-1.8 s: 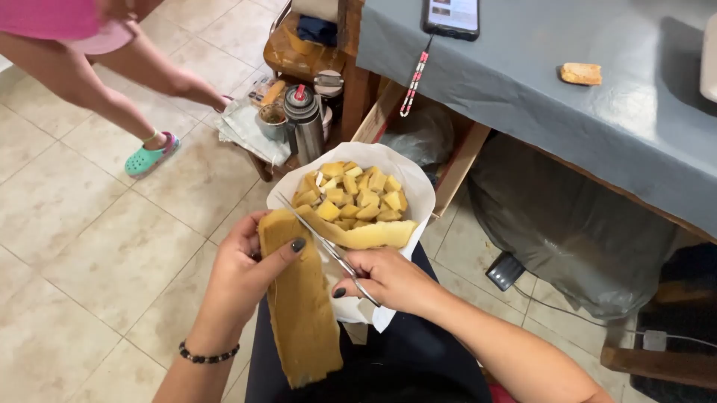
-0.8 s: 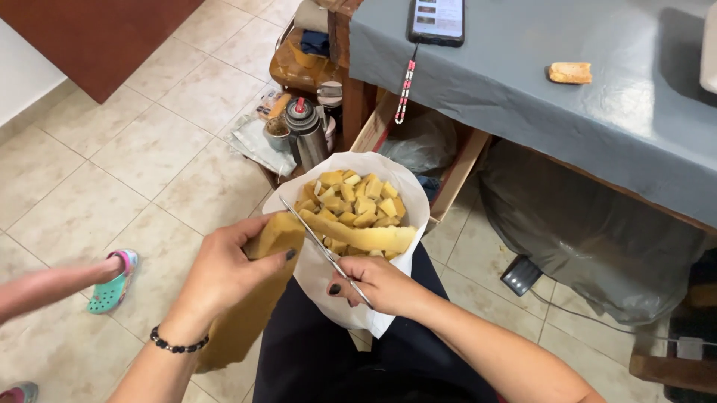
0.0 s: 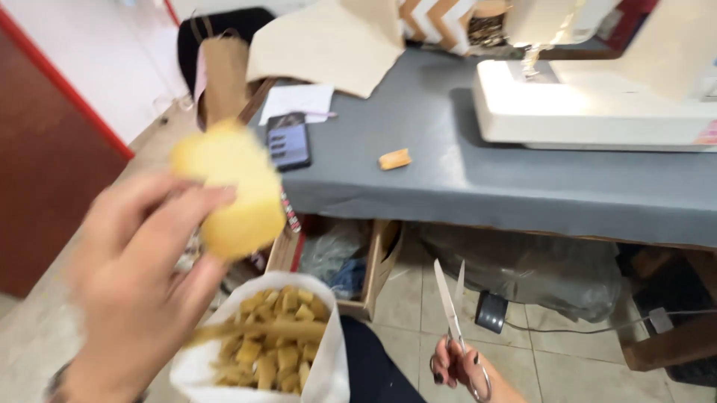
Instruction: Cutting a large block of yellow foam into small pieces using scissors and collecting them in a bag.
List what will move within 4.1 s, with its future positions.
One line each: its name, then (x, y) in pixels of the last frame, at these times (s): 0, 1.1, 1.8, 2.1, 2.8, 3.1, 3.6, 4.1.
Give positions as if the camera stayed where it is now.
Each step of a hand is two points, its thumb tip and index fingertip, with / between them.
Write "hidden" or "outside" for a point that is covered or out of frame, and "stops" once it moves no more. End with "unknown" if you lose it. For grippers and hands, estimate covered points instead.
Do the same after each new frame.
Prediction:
metal scissors: (455, 330) (449, 331) (410, 355) (387, 367) (403, 371) (410, 372) (393, 373) outside
large yellow foam block: (230, 190) (409, 100) stops
narrow yellow foam strip: (260, 331) (260, 331) (260, 331) (260, 331) (260, 331) (260, 331) (256, 332) (257, 391)
left hand: (206, 221)/(221, 192) (393, 160)/(399, 151) unknown
right hand: (471, 350)/(443, 365) (449, 347)/(438, 367) (413, 371)/(404, 386) (388, 390)/outside (403, 396)/outside (411, 396)/outside (398, 392)/outside outside

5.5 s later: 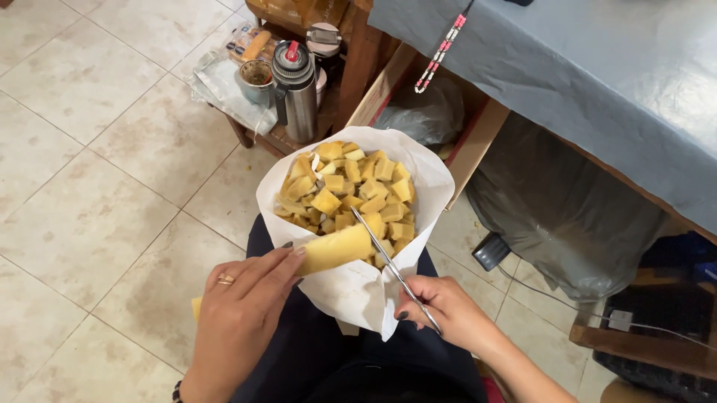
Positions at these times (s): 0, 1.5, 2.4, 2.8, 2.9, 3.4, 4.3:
metal scissors: (392, 269) (395, 252) (386, 255) (390, 272) (388, 262) (389, 246) (390, 252)
narrow yellow foam strip: (308, 257) (321, 229) (325, 220) (357, 230) (358, 228) (325, 244) (335, 231)
left hand: (292, 275)/(300, 253) (305, 252)/(306, 229) (318, 241)/(319, 220) (358, 243)/(357, 237) (358, 245)/(359, 235) (299, 257)/(299, 240) (321, 270)/(309, 231)
right hand: (395, 305)/(406, 316) (403, 299)/(413, 305) (392, 294)/(399, 303) (398, 312)/(399, 310) (395, 302)/(402, 307) (393, 280)/(397, 294) (393, 283)/(400, 298)

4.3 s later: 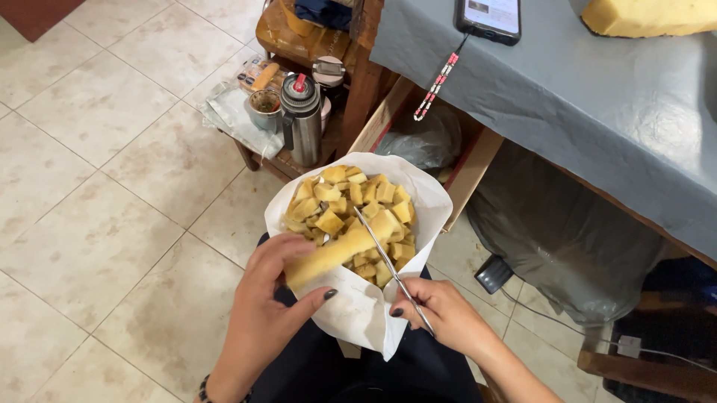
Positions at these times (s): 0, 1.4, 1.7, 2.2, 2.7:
metal scissors: (392, 271) (386, 292) (381, 273) (382, 294) (386, 276)
left hand: (326, 287)/(315, 249) (324, 271)/(323, 255) (332, 268)/(336, 250) (336, 265)/(332, 248) (332, 254)/(335, 250)
right hand: (395, 302)/(402, 317) (391, 329)/(394, 328) (379, 311)/(400, 319) (394, 338)/(392, 333) (395, 314)/(404, 326)

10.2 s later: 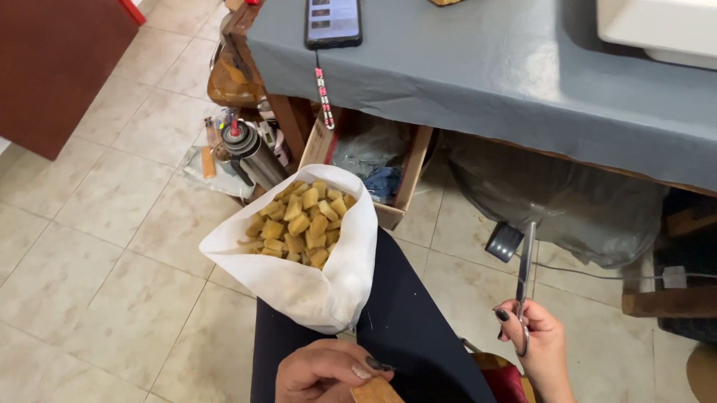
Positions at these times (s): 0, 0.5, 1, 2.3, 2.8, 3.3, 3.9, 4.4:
metal scissors: (523, 285) (494, 280) (479, 284) (479, 288) (309, 291) (352, 346) (355, 382) (361, 380)
white bag of foam pieces: (300, 244) (300, 244) (300, 244) (300, 244) (311, 237) (314, 254) (319, 265) (319, 271)
left hand: (360, 383)/(363, 375) (340, 364)/(352, 375) unknown
right hand: (501, 312)/(499, 317) (476, 309)/(480, 315) (464, 308)/(469, 313) (469, 321)/(471, 327) (320, 321)/(318, 281) (342, 369)/(347, 362) (348, 393)/(354, 389) (352, 391)/(360, 386)

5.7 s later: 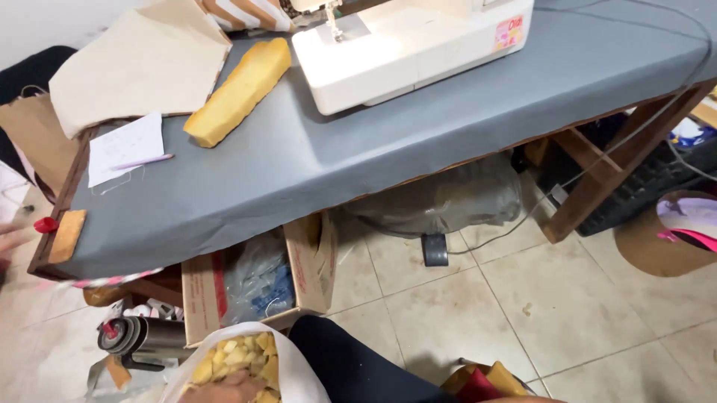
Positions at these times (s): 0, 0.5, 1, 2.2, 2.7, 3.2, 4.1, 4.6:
large yellow foam block: (239, 92) (239, 92) (232, 93) (296, 215) (297, 224) (301, 226) (310, 256) (311, 251)

